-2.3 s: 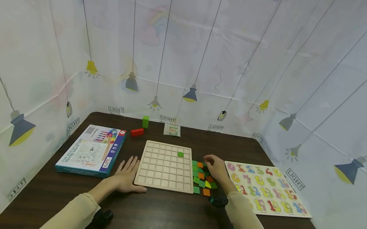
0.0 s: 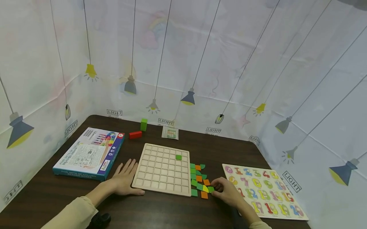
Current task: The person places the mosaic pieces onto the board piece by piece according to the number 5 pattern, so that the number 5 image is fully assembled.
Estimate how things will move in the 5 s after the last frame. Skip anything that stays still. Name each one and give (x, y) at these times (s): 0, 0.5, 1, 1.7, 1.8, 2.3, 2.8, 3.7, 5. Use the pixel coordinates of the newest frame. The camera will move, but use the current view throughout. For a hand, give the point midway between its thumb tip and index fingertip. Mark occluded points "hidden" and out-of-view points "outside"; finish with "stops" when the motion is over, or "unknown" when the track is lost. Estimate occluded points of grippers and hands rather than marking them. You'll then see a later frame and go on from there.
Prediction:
light green square tile: (211, 190) (212, 188) (209, 184) (200, 172) (198, 171) (191, 165) (182, 161) (175, 157) (173, 156)
right hand: (216, 186) (216, 185) (214, 181) (205, 170) (204, 169) (196, 163) (187, 159) (181, 154) (188, 152)

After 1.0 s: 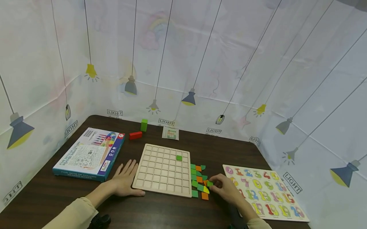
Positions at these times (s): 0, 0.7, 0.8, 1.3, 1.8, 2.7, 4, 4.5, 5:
light green square tile: (210, 184) (200, 173) (199, 172) (191, 166) (182, 162) (175, 157) stops
right hand: (215, 182) (205, 171) (205, 170) (197, 164) (188, 160) (181, 155) (188, 153) (199, 158) (203, 162)

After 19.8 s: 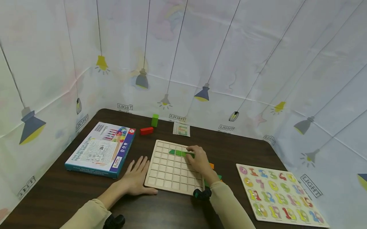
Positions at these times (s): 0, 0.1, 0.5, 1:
right hand: (192, 150) (195, 150) (204, 153) (215, 156)

